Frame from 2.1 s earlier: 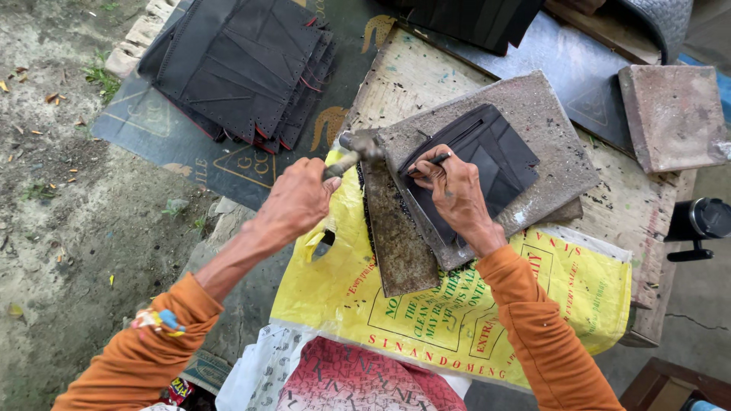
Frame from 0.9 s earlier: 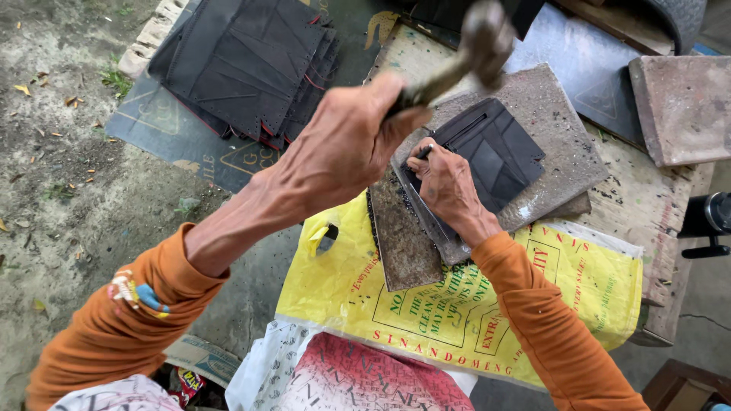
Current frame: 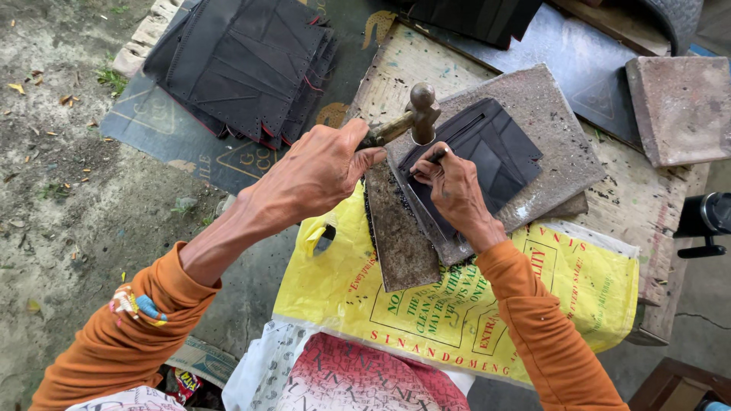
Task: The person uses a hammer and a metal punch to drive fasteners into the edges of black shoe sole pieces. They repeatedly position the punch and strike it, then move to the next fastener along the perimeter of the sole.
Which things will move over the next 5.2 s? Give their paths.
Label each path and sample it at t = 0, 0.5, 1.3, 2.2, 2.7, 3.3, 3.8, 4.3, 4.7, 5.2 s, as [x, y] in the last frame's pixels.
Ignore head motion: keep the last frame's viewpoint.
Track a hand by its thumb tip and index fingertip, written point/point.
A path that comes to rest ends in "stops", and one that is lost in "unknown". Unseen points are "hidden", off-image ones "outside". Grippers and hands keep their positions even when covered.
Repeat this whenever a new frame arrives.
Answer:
wooden-handled ball-peen hammer: [377, 136] [408, 134] [404, 158] [371, 158] [372, 155] [428, 144] [397, 154] [405, 150] [430, 120] [394, 161]
thin dark metal punch: [429, 162] [425, 163] [423, 166] [441, 173] [439, 171] [432, 168] [444, 172] [441, 174] [433, 174] [445, 180]
left hand: [382, 153]/[349, 151] [412, 157]/[382, 153] [417, 157]/[393, 152] [372, 175]/[347, 172] [377, 170]/[346, 170] [441, 156]/[411, 145] [398, 175]/[370, 165] [407, 168]/[382, 160] [448, 141]/[430, 137] [398, 178]/[370, 167]
right hand: [424, 159]/[424, 166] [424, 167]/[424, 162] [413, 168]/[419, 169] [431, 168]/[430, 176] [428, 169]/[430, 176] [422, 167]/[425, 170] [433, 170]/[437, 177] [428, 172]/[432, 181] [426, 175]/[430, 176] [435, 176]/[438, 183]

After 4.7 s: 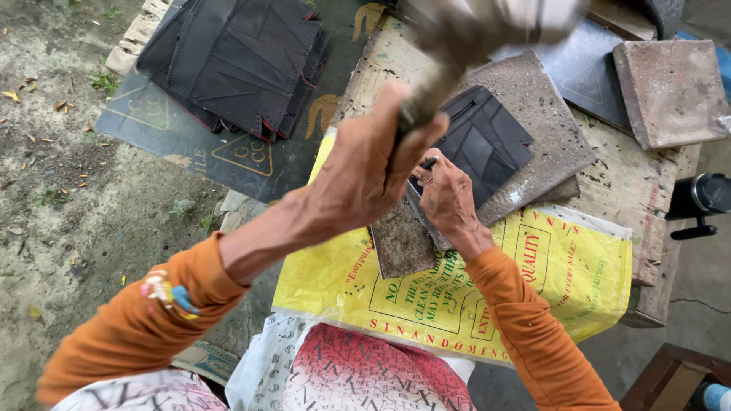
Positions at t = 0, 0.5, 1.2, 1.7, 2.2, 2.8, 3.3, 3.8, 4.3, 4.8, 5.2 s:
wooden-handled ball-peen hammer: [420, 105] [387, 150] [426, 91] [393, 151] [412, 140] [402, 163] [401, 157] [423, 162] [422, 171] [402, 157] [448, 146]
thin dark metal punch: [427, 164] [439, 169] [432, 171] [445, 172] [438, 177] [449, 175] [448, 175] [443, 182] stops
left hand: [438, 126]/[420, 124] [391, 167]/[363, 157] [446, 110]/[420, 113] [393, 168]/[365, 163] [420, 156]/[390, 150] [397, 182]/[373, 173] [400, 176]/[376, 164] [420, 173]/[395, 170] [414, 183]/[393, 178] [400, 177]/[375, 169] [448, 175]/[426, 168]
right hand: [421, 165]/[424, 166] [429, 166]/[433, 173] [426, 171]/[430, 175] [434, 170]/[436, 178] [426, 175]/[432, 182] [436, 175]/[439, 177] [437, 176]/[437, 181] [433, 180]/[436, 189] [432, 181]/[437, 189] [443, 180]/[444, 188] [439, 183]/[440, 187]

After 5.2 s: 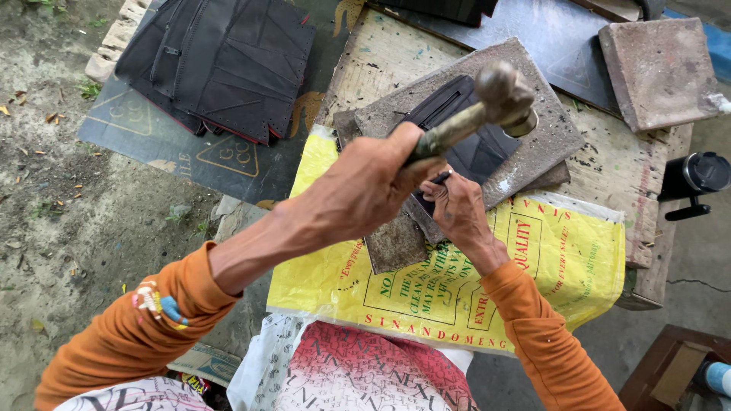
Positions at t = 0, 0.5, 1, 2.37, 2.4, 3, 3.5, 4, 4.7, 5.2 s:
wooden-handled ball-peen hammer: [429, 143] [444, 137] [373, 167] [367, 111] [366, 110] [396, 113] [403, 91] [374, 134] [395, 143] [395, 144]
thin dark metal punch: [437, 179] [437, 184] [446, 167] [422, 157] [422, 156] [415, 153] [409, 154] [422, 157] [416, 158] [415, 159]
black patchwork leather panel with zipper: [460, 143] [460, 143] [443, 131] [434, 115] stops
left hand: [431, 171]/[410, 165] [451, 158]/[424, 157] [370, 182]/[352, 172] [381, 132]/[357, 124] [382, 130]/[356, 124] [397, 134]/[378, 131] [417, 108]/[395, 101] [373, 151]/[347, 143] [398, 147]/[372, 143] [390, 163]/[369, 153]
right hand: [429, 180]/[430, 184] [428, 182]/[429, 183] [445, 159]/[441, 168] [414, 151]/[414, 161] [413, 151]/[414, 161] [407, 149]/[411, 162] [405, 151]/[410, 164] [415, 151]/[415, 159] [404, 155]/[408, 168] [410, 159]/[410, 167]

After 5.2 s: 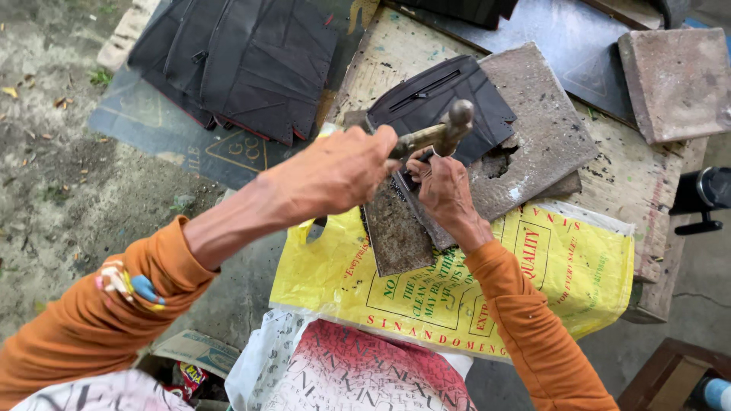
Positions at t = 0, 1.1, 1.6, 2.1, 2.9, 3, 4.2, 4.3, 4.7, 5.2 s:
wooden-handled ball-peen hammer: [404, 145] [361, 154] [413, 135] [417, 144] [266, 163] stops
thin dark metal punch: [423, 159] [434, 168] [429, 164] [426, 168] [489, 147] [520, 131] [555, 170] [551, 175] [525, 183] [557, 217]
black patchwork leather panel with zipper: [444, 118] [444, 118] [444, 118] [444, 118] [444, 118] [453, 130] [500, 125] [494, 125] [517, 57] [480, 169]
left hand: [399, 164]/[378, 153] [356, 170]/[340, 160] [410, 152]/[380, 151] [416, 162]/[394, 149] [340, 172]/[335, 142] [375, 180]/[371, 152] [428, 137]/[410, 118] [429, 132]/[405, 110] [451, 45]/[436, 29] [420, 118]/[421, 107]
right hand: [418, 159]/[418, 167] [427, 164]/[426, 173] [419, 160]/[422, 173] [423, 167]/[421, 172] [489, 144]/[465, 152] [520, 115]/[511, 121] [557, 162]/[559, 163] [554, 167]/[544, 176] [534, 177]/[523, 173] [571, 212]/[559, 206]

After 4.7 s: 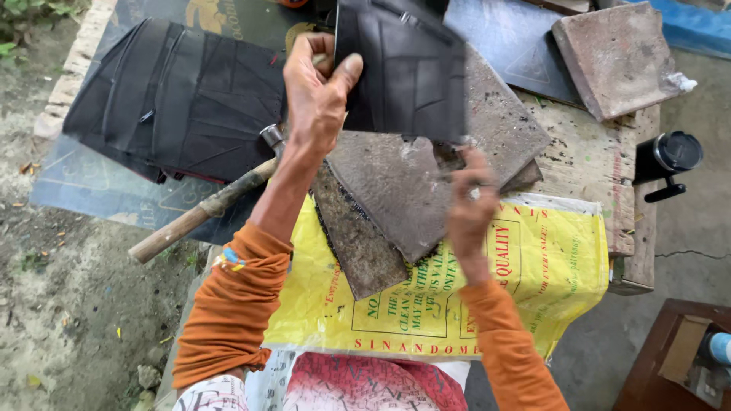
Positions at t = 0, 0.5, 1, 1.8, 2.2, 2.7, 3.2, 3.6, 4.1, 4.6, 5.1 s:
wooden-handled ball-peen hammer: [217, 203] [217, 203] [217, 203] [217, 203] [217, 203] [207, 210] [227, 162] [272, 182] [316, 141] [303, 124] [284, 159]
thin dark metal punch: [463, 180] [507, 204] [408, 185] [384, 169] [362, 162] [354, 158] [354, 158] [350, 158] [347, 154] [345, 156] [358, 157]
black patchwork leather panel with zipper: [400, 71] [408, 177] [403, 181] [398, 174] stops
left hand: [359, 63]/[342, 50] [354, 134]/[353, 123] [353, 156]/[350, 139] [346, 144]/[341, 134] [336, 139]/[340, 134] [255, 192]/[235, 177] [247, 177]/[225, 168] [285, 197]/[267, 192] [320, 167]/[304, 160] [316, 133]/[297, 133] [287, 171]/[262, 176]
right hand: [467, 173]/[460, 171] [518, 197]/[508, 193] [408, 182]/[400, 186] [382, 165]/[378, 169] [355, 160]/[355, 164] [344, 160]/[348, 163] [345, 158]/[349, 163] [338, 157]/[348, 160] [336, 158]/[341, 156] [332, 162]/[341, 159] [349, 156]/[353, 161]

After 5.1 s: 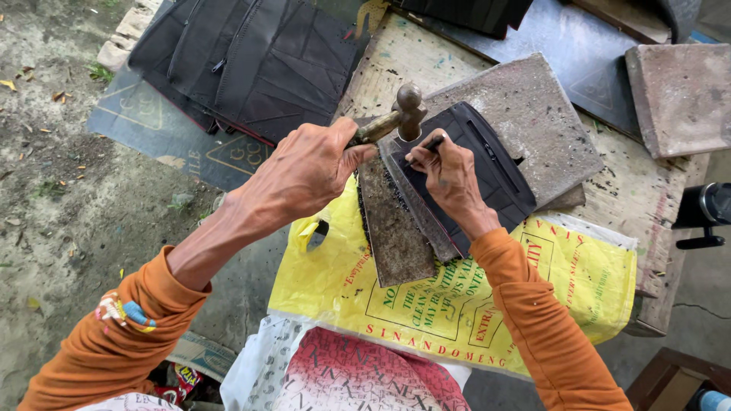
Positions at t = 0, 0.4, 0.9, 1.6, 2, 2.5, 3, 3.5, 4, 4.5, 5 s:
wooden-handled ball-peen hammer: [365, 135] [368, 134] [399, 139] [389, 137] [374, 139] [378, 141] [389, 139] [419, 123] [439, 116] [416, 146] [373, 158]
thin dark metal punch: [427, 148] [426, 148] [420, 151] [422, 157] [434, 152] [433, 153] [436, 170] [430, 157] [429, 158] [426, 162] [446, 160]
left hand: [371, 148]/[342, 147] [376, 149]/[345, 148] [407, 147]/[378, 146] [392, 155]/[359, 152] [378, 155]/[350, 150] [382, 156]/[353, 152] [396, 154]/[371, 147] [421, 141]/[400, 141] [442, 139]/[414, 129] [427, 143]/[407, 135] [375, 173]/[356, 164]
right hand: [418, 146]/[420, 152] [416, 146]/[419, 151] [407, 147]/[416, 153] [417, 154]/[418, 155] [428, 150]/[430, 154] [427, 151]/[431, 155] [427, 159]/[427, 166] [420, 153]/[424, 160] [419, 155]/[425, 163] [422, 157]/[422, 161] [446, 154]/[443, 163]

